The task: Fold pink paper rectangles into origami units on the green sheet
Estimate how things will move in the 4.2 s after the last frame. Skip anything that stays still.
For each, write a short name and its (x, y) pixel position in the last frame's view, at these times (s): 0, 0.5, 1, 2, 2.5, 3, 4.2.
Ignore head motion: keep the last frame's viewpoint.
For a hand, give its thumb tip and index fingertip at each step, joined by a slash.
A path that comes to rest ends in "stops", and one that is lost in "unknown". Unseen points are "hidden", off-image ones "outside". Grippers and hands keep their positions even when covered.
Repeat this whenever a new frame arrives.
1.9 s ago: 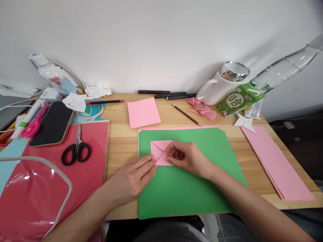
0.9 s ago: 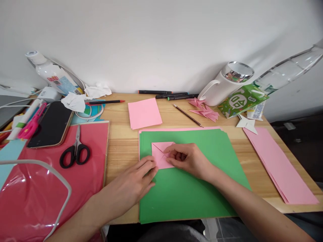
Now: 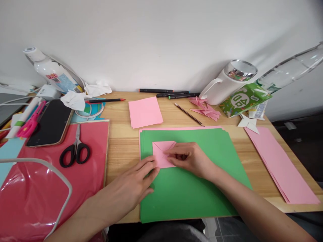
left hand: (154, 190)/(160, 174) (154, 191)/(160, 175) (155, 197)/(160, 174) (161, 181)/(163, 174) (160, 181)/(162, 175) (162, 180)/(165, 172) (163, 179)/(167, 169)
right hand: (168, 157)/(163, 157) (168, 157)/(163, 158) (168, 157)/(164, 159) (164, 168)/(164, 170) (175, 164)/(179, 171) (184, 165)/(192, 173) (176, 153)/(167, 153)

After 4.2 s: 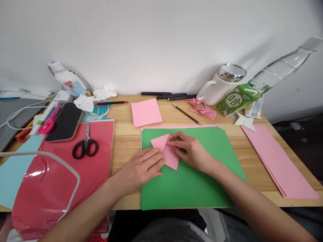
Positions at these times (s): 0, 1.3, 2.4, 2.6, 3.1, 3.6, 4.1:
folded pink origami paper: (167, 151) (161, 146) stops
left hand: (161, 170)/(165, 161) (155, 165)/(160, 160) (151, 167)/(158, 159) (150, 167)/(159, 158) (147, 168)/(155, 162) (153, 167)/(156, 162) (152, 166)/(153, 164)
right hand: (174, 148)/(165, 148) (165, 150)/(166, 152) (167, 156)/(165, 152) (167, 155)/(161, 153) (166, 155)/(160, 153) stops

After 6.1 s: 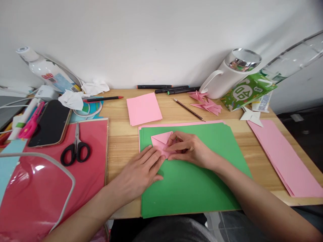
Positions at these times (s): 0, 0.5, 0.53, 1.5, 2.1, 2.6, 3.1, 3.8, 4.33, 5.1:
right hand: (168, 158)/(164, 155) (166, 154)/(170, 148) (166, 153)/(171, 148) (167, 151)/(167, 149) (168, 148)/(168, 150) (169, 147)/(169, 149) (168, 147)/(168, 148) (172, 151)/(168, 149) (173, 151)/(168, 148) (178, 156)/(177, 157)

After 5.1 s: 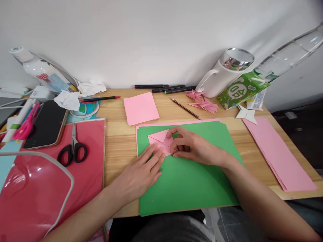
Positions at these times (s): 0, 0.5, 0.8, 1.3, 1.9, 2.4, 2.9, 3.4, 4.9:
folded pink origami paper: (161, 143) (161, 142) (162, 142) (164, 143) (159, 145) (158, 143) (159, 145) stops
left hand: (162, 173)/(164, 156) (161, 172)/(167, 157) (161, 170)/(166, 157) (159, 169)/(163, 159) (152, 165)/(156, 163) (155, 169)/(152, 170) (155, 169)/(153, 169) (152, 166)/(153, 159) (150, 166)/(155, 157)
right hand: (175, 154)/(174, 156) (168, 155)/(171, 156) (174, 153)/(177, 156) (178, 149)/(183, 154) (167, 155)/(162, 159) (165, 155)/(161, 156) (167, 154)/(168, 154) (162, 146)/(161, 146) (169, 159)/(162, 162)

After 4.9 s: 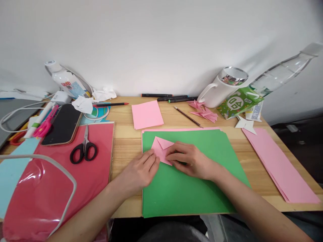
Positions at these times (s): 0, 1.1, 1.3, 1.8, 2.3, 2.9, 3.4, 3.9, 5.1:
right hand: (172, 162)/(166, 164) (166, 151)/(167, 153) (166, 151)/(167, 153) (167, 150)/(169, 153) (167, 150)/(169, 153) (167, 151)/(169, 154) (166, 161)/(167, 163) (168, 162)/(165, 163) (167, 153)/(165, 156)

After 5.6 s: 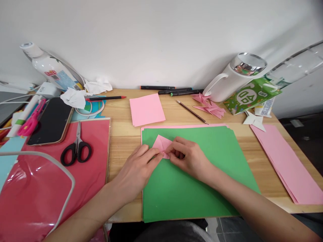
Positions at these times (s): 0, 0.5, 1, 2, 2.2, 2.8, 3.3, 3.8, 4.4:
left hand: (158, 162)/(166, 156) (155, 163)/(163, 156) (157, 162)/(163, 156) (148, 154)/(155, 144) (150, 159)/(156, 156) (156, 176)/(157, 167) (154, 175)/(156, 166) (156, 166)/(155, 169) (161, 169)/(159, 164)
right hand: (171, 153)/(168, 157) (172, 153)/(168, 156) (172, 153)/(167, 155) (172, 164)/(159, 157) (170, 167)/(156, 158) (170, 167)/(158, 159) (170, 166)/(156, 157) (167, 166)/(159, 160) (183, 170)/(171, 162)

